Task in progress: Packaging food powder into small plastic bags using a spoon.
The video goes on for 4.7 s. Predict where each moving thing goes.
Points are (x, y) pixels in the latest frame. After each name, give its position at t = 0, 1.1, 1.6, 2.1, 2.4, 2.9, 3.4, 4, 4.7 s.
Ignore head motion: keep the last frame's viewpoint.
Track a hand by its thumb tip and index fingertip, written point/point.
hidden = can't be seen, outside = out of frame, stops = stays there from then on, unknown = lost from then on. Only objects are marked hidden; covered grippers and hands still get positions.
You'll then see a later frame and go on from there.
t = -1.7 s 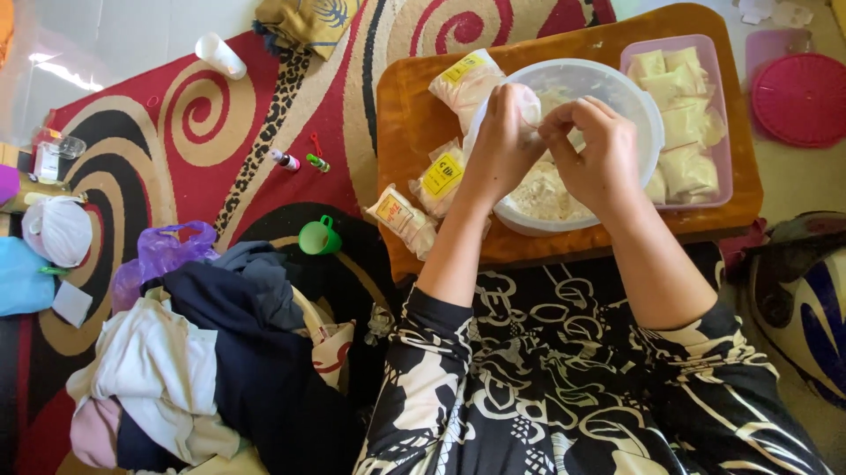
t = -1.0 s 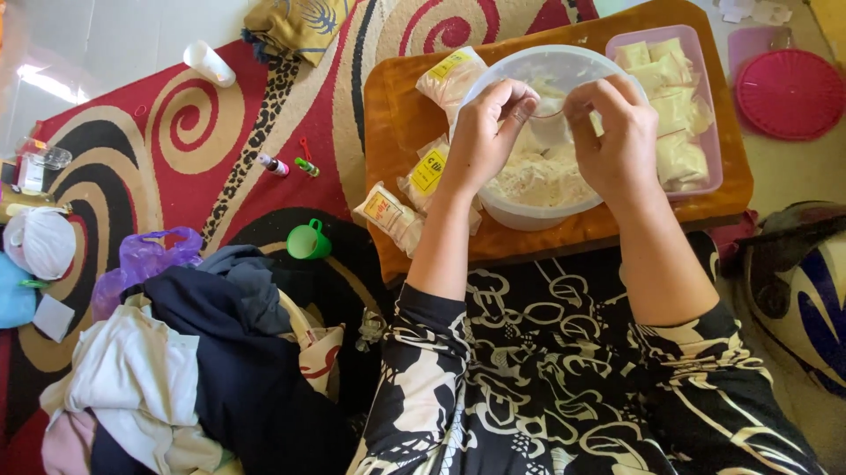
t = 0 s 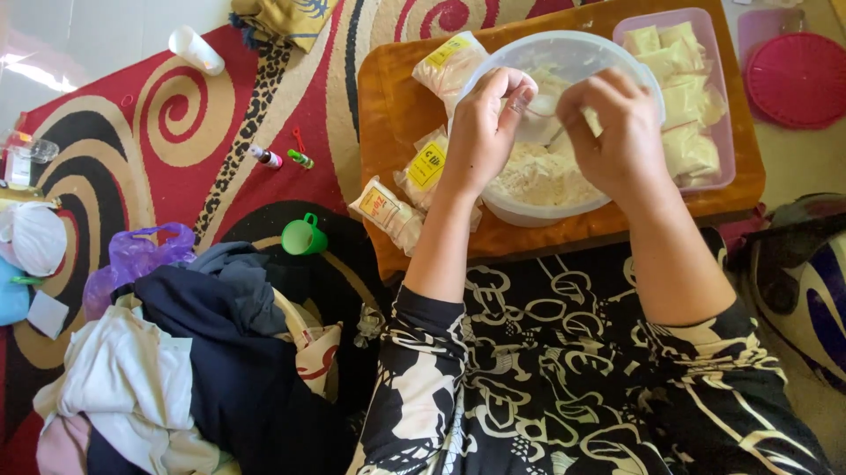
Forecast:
left hand: (532, 89)/(530, 94) (538, 106)/(532, 75) (545, 109)/(527, 89) (545, 117)/(531, 90) (540, 100)/(512, 84) (531, 95)/(498, 88) (535, 94)/(504, 83) (535, 111)/(511, 101) (521, 101)/(508, 99)
right hand: (570, 114)/(563, 113) (569, 108)/(573, 106) (568, 109)/(568, 104) (557, 106)/(563, 106) (574, 100)/(576, 98) (567, 100)/(568, 101) (569, 98)/(574, 88) (554, 102)/(559, 102) (570, 96)/(577, 107)

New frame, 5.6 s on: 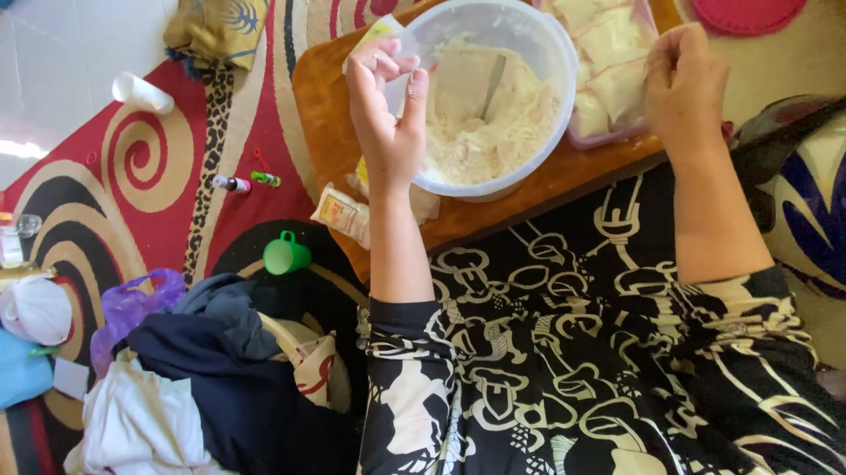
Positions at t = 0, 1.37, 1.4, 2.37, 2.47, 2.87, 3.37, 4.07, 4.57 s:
small clear zip bag with red seal: hidden hidden hidden hidden (375, 185) (380, 171) (385, 165) (446, 129) (441, 103)
right hand: (664, 54)/(662, 49) (447, 132)/(451, 96) (448, 132)/(453, 97) (460, 134)/(464, 119) (462, 135)/(466, 119) (466, 139)/(471, 123) (462, 142)/(471, 125) (471, 92)/(470, 78) (475, 87)/(474, 48)

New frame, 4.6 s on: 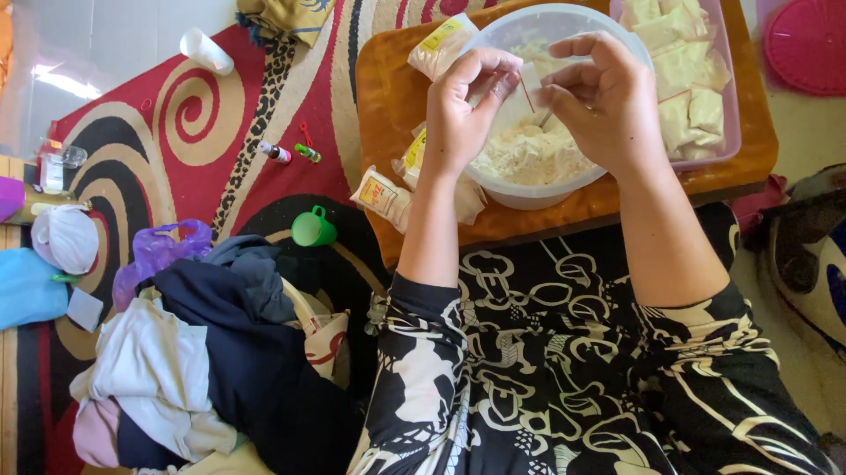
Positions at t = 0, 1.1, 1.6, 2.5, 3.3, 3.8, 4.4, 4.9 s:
small clear zip bag with red seal: (513, 103) (528, 96) (540, 95) (526, 74) (527, 81) (527, 90) (537, 83) (527, 94)
left hand: (518, 80)/(519, 69) (530, 100)/(528, 95) (530, 99)/(527, 89) (523, 86)/(491, 27) (569, 117)/(546, 53) (552, 108)/(538, 68) (566, 110)/(520, 57) (559, 113)/(533, 70)
right hand: (548, 93)/(557, 55) (536, 108)/(556, 56) (557, 85)/(572, 51) (595, 79)/(560, 81) (573, 86)/(546, 92) (562, 86)/(541, 87) (585, 66)/(554, 85) (560, 84)/(541, 94)

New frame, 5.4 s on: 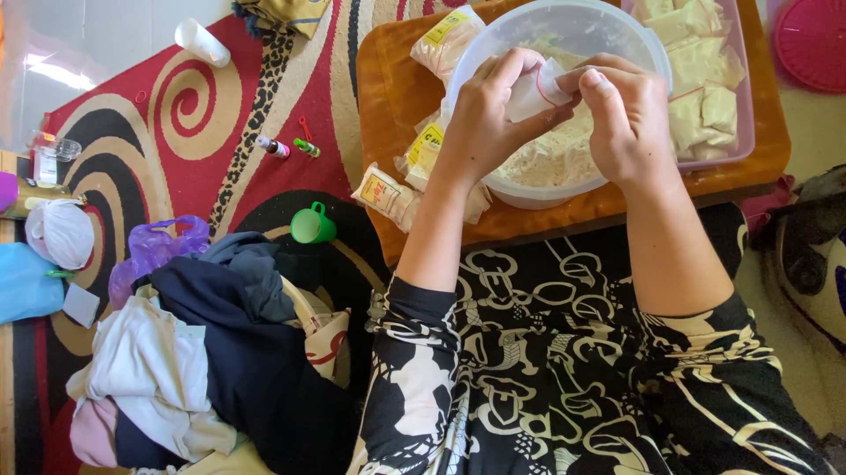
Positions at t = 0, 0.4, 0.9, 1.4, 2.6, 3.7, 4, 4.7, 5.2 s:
small clear zip bag with red seal: (535, 91) (532, 90) (534, 90) (534, 83) (482, 43) (527, 64) (530, 71) (532, 68) (482, 38)
long metal spoon: hidden hidden hidden hidden (554, 35) (681, 15) (697, 8) (607, 57) (592, 37)
left hand: (571, 117)/(541, 70) (570, 116)/(546, 69) (573, 119)/(547, 70) (575, 106)/(549, 58) (514, 44)/(495, 23) (553, 73)/(520, 46) (557, 83)/(522, 55) (552, 84)/(528, 60) (513, 37)/(492, 21)
right hand: (586, 76)/(559, 88) (571, 86)/(549, 87) (583, 80)/(555, 84) (579, 70)/(549, 89) (567, 14)/(561, 11) outside outside (626, 42)/(621, 49) (626, 20)/(627, 7)

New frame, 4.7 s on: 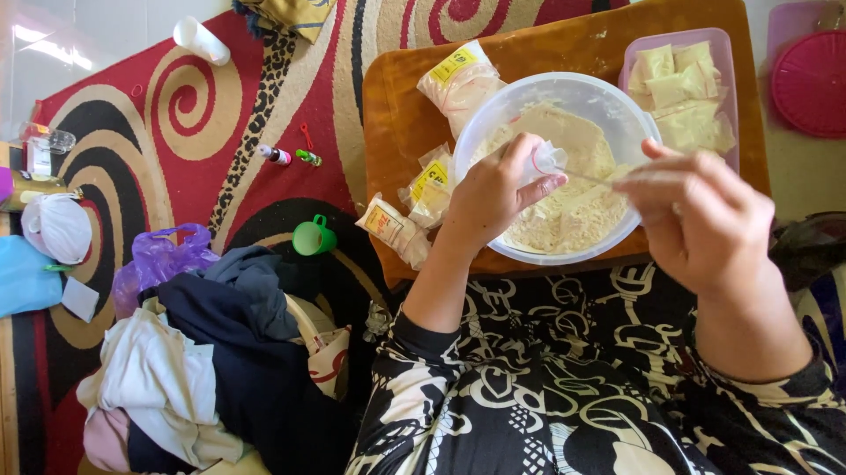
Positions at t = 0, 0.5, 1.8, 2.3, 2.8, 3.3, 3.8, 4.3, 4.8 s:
small clear zip bag with red seal: (542, 161) (497, 142) (526, 156) (531, 159) (531, 158) (488, 138) (497, 141) (524, 154) (531, 160)
long metal spoon: (615, 183) (601, 137) (681, 120) (696, 118) (615, 160) (637, 134) (570, 150) (675, 123) (686, 124)
left hand: (561, 180)/(539, 151) (528, 153)/(508, 121) (554, 172)/(525, 136) (551, 175)/(523, 138) (552, 173)/(529, 144) (514, 146)/(504, 116) (523, 152)/(506, 123) (548, 169)/(529, 133) (554, 176)/(532, 134)
right hand: (633, 178)/(629, 185) (635, 128)/(638, 121) (751, 102)/(747, 101) (784, 97)/(772, 92) (667, 140)/(659, 143) (704, 135)/(704, 125) (601, 124)/(598, 124) (739, 105)/(735, 103) (769, 105)/(765, 100)

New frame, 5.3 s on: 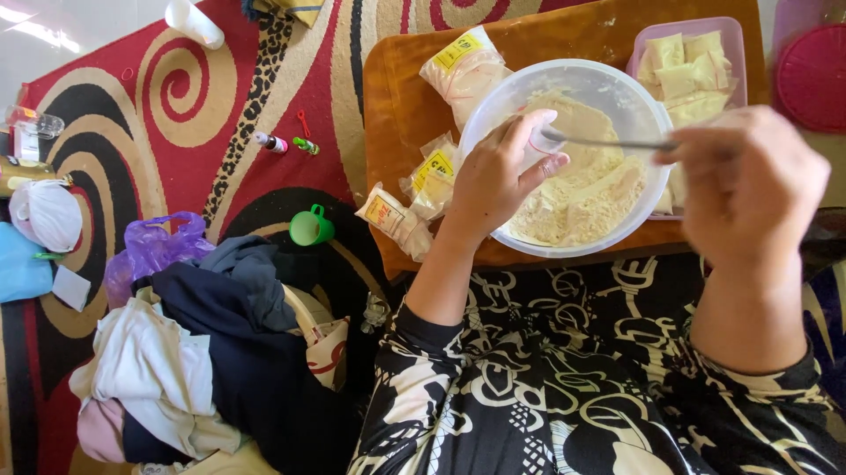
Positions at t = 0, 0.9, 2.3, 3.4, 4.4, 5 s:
small clear zip bag with red seal: (541, 140) (507, 128) (541, 144) (504, 123) (531, 138) (538, 144)
long metal spoon: (624, 144) (563, 150) (702, 107) (593, 125) (681, 110) (695, 103)
left hand: (564, 159)/(547, 115) (538, 137)/(510, 92) (568, 165)/(536, 90) (526, 135)/(514, 89) (564, 164)/(526, 86) (564, 162)/(533, 86)
right hand: (688, 126)/(684, 130) (577, 128)/(580, 130) (801, 81)/(792, 78) (619, 111)/(620, 108) (742, 91)/(743, 92) (774, 79)/(779, 74)

